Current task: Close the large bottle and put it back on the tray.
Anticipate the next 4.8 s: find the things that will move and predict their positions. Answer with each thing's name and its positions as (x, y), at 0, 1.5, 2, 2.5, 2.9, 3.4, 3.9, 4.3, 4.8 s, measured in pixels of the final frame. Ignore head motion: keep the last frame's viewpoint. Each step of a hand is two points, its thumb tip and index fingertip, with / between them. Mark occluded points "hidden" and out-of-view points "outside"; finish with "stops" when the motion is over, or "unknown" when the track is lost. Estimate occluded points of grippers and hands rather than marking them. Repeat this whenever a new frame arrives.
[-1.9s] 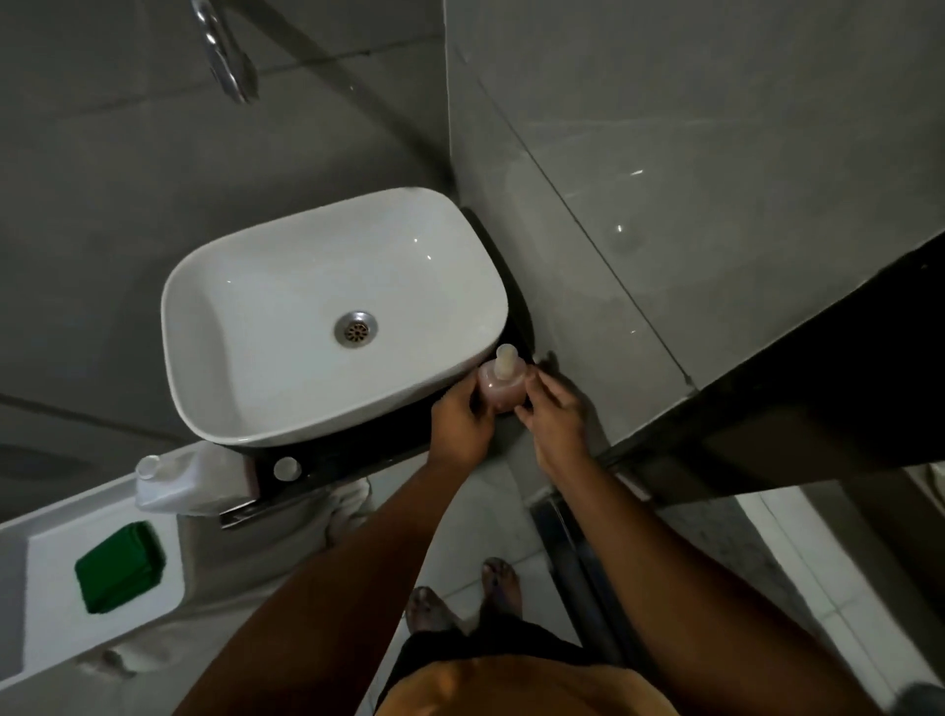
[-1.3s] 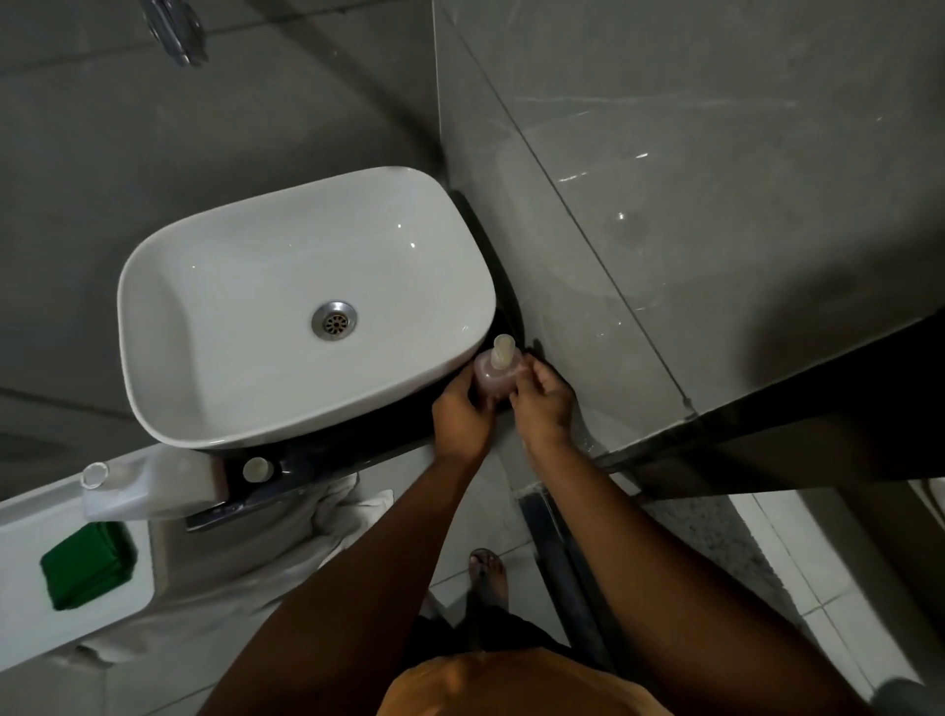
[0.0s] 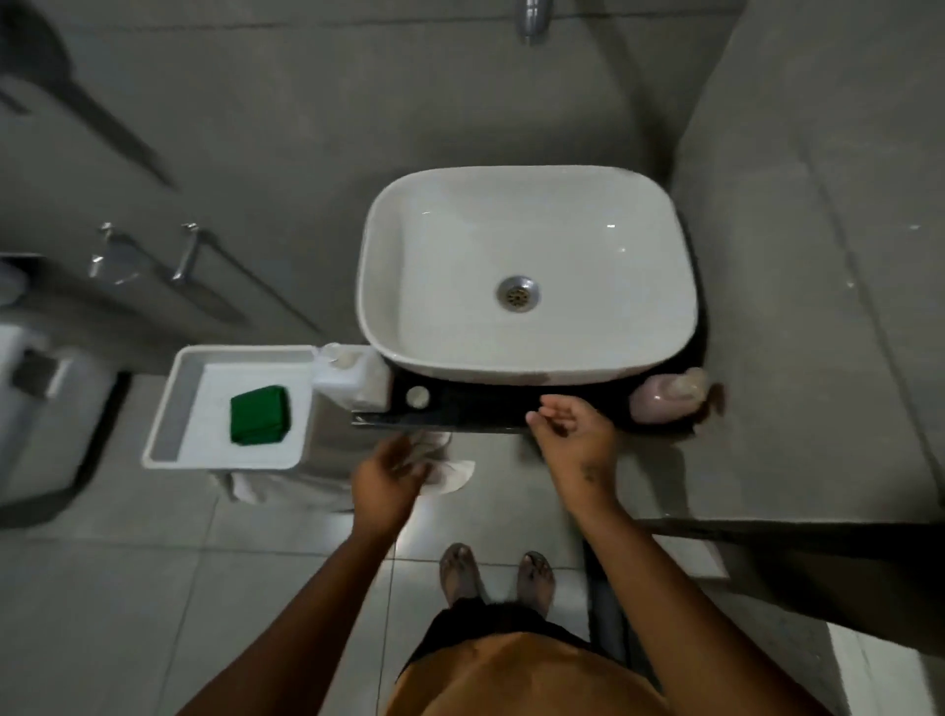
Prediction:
large white plastic bottle: (353, 378) (412, 344) (443, 337) (442, 328) (445, 325) (454, 318) (334, 358) (156, 393) (174, 403)
white screw cap: (418, 397) (440, 285) (449, 263) (442, 254) (436, 246) (448, 238) (313, 303) (125, 362) (144, 383)
left hand: (429, 470)/(413, 444) (414, 386)/(397, 302) (450, 372)/(418, 287) (453, 356)/(414, 276) (454, 353)/(417, 274) (462, 343)/(430, 272) (336, 386)/(285, 303) (149, 417)/(129, 382) (159, 423)/(147, 394)
right hand: (533, 416)/(540, 403) (461, 306)/(445, 293) (441, 294)/(459, 277) (391, 254)/(498, 239) (418, 260)/(438, 221) (426, 263)/(436, 243) (334, 297)/(332, 325) (155, 366)/(152, 373) (172, 384)/(181, 383)

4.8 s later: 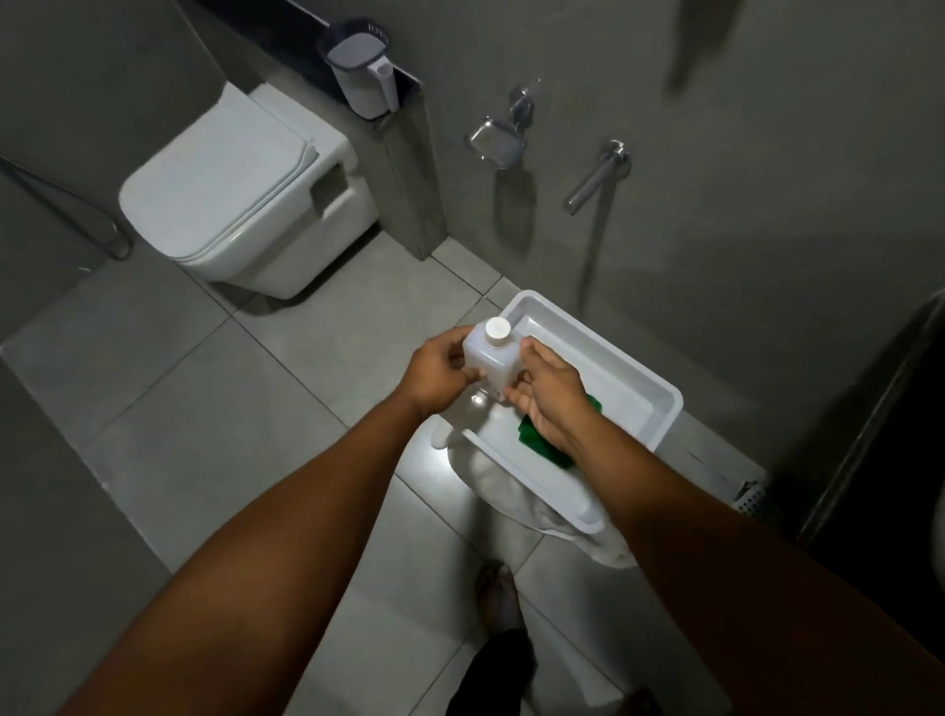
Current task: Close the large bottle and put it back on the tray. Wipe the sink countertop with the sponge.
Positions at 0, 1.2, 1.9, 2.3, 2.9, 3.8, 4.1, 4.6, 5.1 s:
green sponge: (552, 437) (559, 406) outside outside outside (842, 605) (804, 557) outside outside
left hand: (480, 381)/(482, 336) (514, 473)/(501, 434) outside outside outside outside outside outside outside
right hand: (521, 347)/(518, 343) (563, 432)/(568, 395) outside outside outside (826, 632)/(833, 582) (782, 572)/(798, 532) outside outside

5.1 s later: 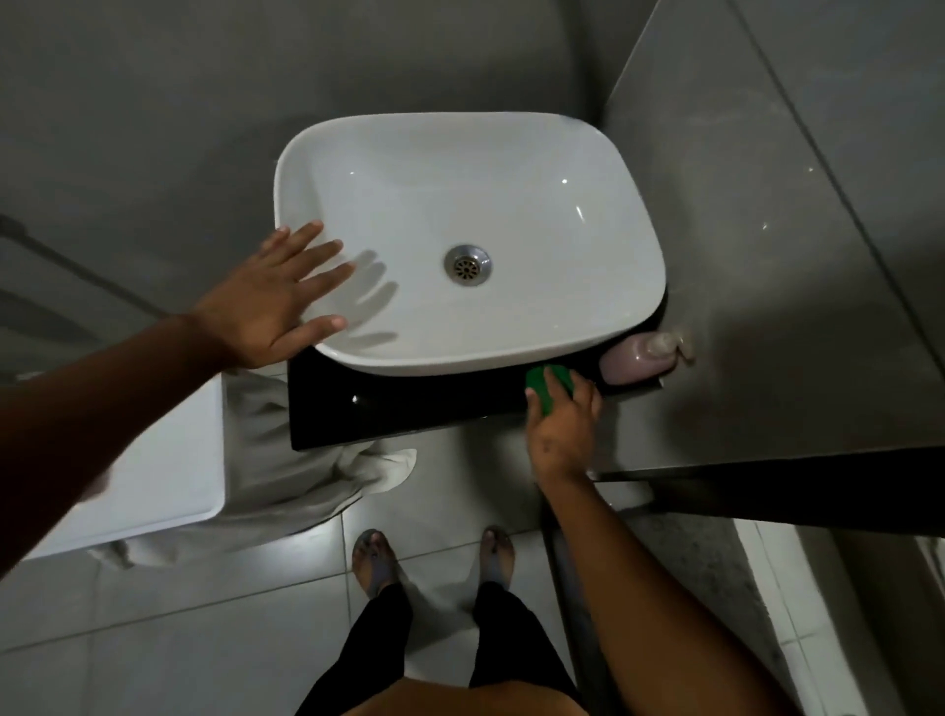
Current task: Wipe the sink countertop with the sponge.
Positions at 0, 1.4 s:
green sponge: (546, 385) (154, 457)
left hand: (344, 315)/(345, 263) (149, 521)/(135, 512)
right hand: (536, 393)/(550, 375) (157, 471)/(153, 442)

